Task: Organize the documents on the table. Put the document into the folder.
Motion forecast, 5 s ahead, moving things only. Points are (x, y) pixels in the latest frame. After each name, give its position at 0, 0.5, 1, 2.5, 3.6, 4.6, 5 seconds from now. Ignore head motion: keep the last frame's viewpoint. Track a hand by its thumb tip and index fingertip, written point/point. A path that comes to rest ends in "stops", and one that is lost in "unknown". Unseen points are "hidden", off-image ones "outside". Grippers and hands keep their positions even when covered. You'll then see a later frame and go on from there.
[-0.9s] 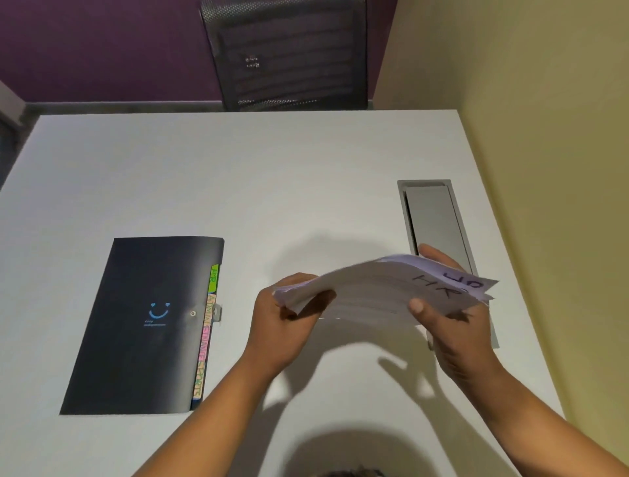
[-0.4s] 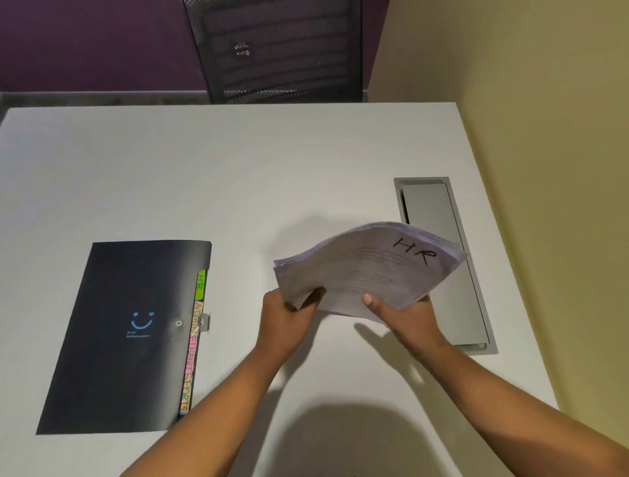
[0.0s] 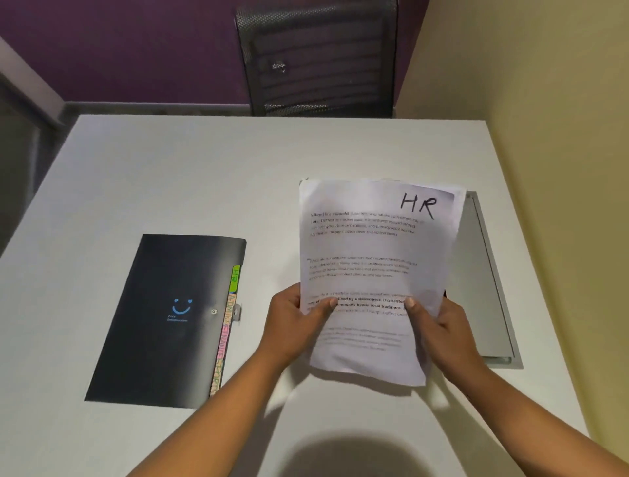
stack of white papers marked HR: (375, 279) (371, 337) (384, 346) (390, 327) (425, 303) (387, 314) (371, 331)
black folder with smiley face: (172, 317) (172, 317) (171, 319) (271, 333) (298, 327) (292, 318) (298, 321)
left hand: (332, 300)/(332, 288) (303, 370)/(304, 374) (218, 371)/(226, 374) (281, 397)/(280, 414) (312, 387)/(303, 391) (308, 372)/(305, 393) (309, 386)/(309, 414)
right hand: (408, 296)/(399, 292) (413, 351)/(401, 353) (424, 368)/(414, 363) (446, 350)/(430, 346) (488, 329)/(478, 355) (438, 331)/(423, 336) (404, 332)/(395, 339)

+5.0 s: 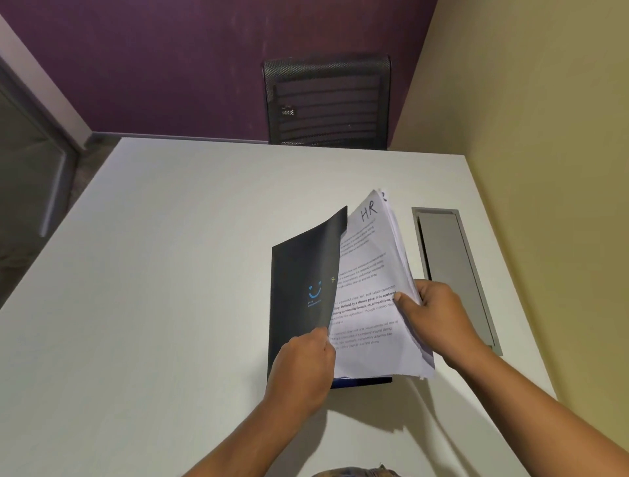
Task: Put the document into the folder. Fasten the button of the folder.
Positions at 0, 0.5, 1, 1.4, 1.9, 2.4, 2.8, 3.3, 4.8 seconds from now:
black folder with smiley face: (309, 300) (331, 302) (340, 299) (344, 303) (335, 302) (346, 298) (347, 297) (347, 298) (341, 300)
left hand: (321, 336)/(322, 356) (345, 338)/(345, 351) (354, 333)/(360, 340) (374, 337)/(374, 338) (335, 348)/(322, 295) (361, 341)/(335, 297) (361, 346)/(333, 302) (360, 345)/(337, 301) (315, 348)/(296, 306)
right hand: (397, 292)/(390, 299) (382, 288)/(384, 290) (369, 332)/(375, 324) (381, 321)/(384, 326) (417, 327)/(415, 336) (386, 289)/(401, 297) (380, 288)/(399, 292) (379, 292)/(401, 293) (375, 376)/(395, 334)

